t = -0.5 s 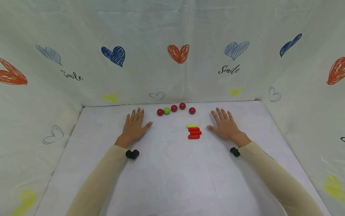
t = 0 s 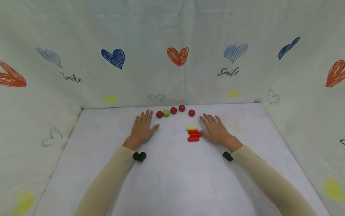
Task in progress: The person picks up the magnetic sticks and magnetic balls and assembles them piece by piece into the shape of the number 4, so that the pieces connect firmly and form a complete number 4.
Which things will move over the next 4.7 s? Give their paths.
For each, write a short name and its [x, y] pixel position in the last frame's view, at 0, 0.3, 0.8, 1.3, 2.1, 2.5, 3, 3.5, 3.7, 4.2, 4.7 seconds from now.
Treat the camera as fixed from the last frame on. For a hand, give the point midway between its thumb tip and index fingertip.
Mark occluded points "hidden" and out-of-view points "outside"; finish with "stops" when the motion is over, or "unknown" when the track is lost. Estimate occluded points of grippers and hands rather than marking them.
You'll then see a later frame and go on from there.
red magnetic ball: [160, 115] [160, 115] [160, 115] [161, 116] [159, 122] [159, 128] [160, 133] stops
yellow magnetic stick: [191, 128] [191, 128] [191, 128] [191, 128] [189, 126] [181, 128] [174, 132] [171, 133] stops
left hand: [153, 118] [156, 118] [160, 117] [159, 117] [158, 123] [158, 129] [159, 134] stops
right hand: [199, 125] [194, 126] [192, 128] [191, 128] [189, 127] [181, 129] [174, 132] [171, 134] [171, 134] [176, 126] [189, 116]

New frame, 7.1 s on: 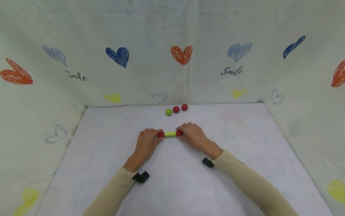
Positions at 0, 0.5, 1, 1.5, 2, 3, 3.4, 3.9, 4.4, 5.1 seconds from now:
red magnetic ball: [161, 134] [157, 133] [155, 131] [155, 129] [157, 127] stops
yellow magnetic stick: [170, 134] [167, 135] [163, 135] [161, 136] [158, 135] stops
red magnetic ball: [180, 133] [175, 135] [172, 138] [167, 142] [160, 144] stops
red magnetic stick: [196, 130] [196, 130] [196, 130] [196, 130] [196, 130] [196, 130] [196, 130] [196, 130] [196, 129] [182, 136]
left hand: [161, 135] [157, 134] [154, 132] [154, 130] [153, 128] [155, 140] [157, 144] stops
right hand: [177, 135] [172, 137] [169, 140] [166, 143] [160, 146] [175, 140] [190, 131] [194, 131] [195, 130] [181, 138]

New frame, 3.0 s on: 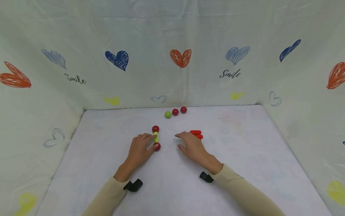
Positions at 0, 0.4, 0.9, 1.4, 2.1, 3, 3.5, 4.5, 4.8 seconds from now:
red magnetic stick: [196, 132] [196, 132] [195, 132] [195, 131] [181, 138] [168, 145] stops
right hand: [175, 142] [190, 134] [194, 133] [195, 132] [180, 140] [166, 146] [164, 146] [180, 132] [184, 126]

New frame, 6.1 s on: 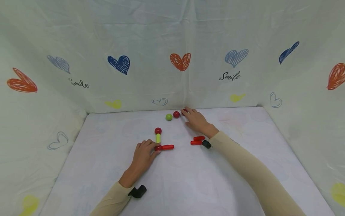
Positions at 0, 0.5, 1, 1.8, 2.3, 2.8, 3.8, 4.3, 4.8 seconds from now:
red magnetic ball: [184, 112] [185, 111] [185, 112] [186, 119] [180, 132] [178, 142] [176, 146] stops
right hand: [182, 117] [183, 117] [184, 114] [185, 120] [178, 135] [176, 144] [173, 148] [183, 140] [194, 138]

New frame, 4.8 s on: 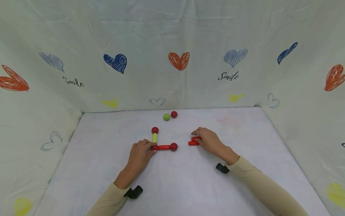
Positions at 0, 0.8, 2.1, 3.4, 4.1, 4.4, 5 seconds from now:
red magnetic stick: [196, 139] [194, 135] [174, 136] stops
left hand: [154, 150] [154, 149] [154, 150] [154, 149] [160, 149] [170, 150] [173, 149]
right hand: [192, 138] [190, 136] [171, 134] [173, 132] [176, 116] [174, 114] [172, 116]

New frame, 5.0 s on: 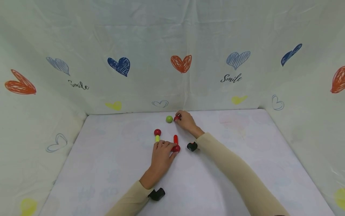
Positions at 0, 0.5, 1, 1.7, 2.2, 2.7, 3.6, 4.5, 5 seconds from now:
red magnetic ball: [177, 118] [176, 126] [175, 131] stops
red magnetic stick: [195, 145] [195, 145] [195, 145] [195, 145] [195, 145] [186, 157] [179, 159] stops
right hand: [174, 118] [173, 125] [173, 130] [186, 139] [191, 147] [184, 156] [178, 158] [180, 141] [173, 121]

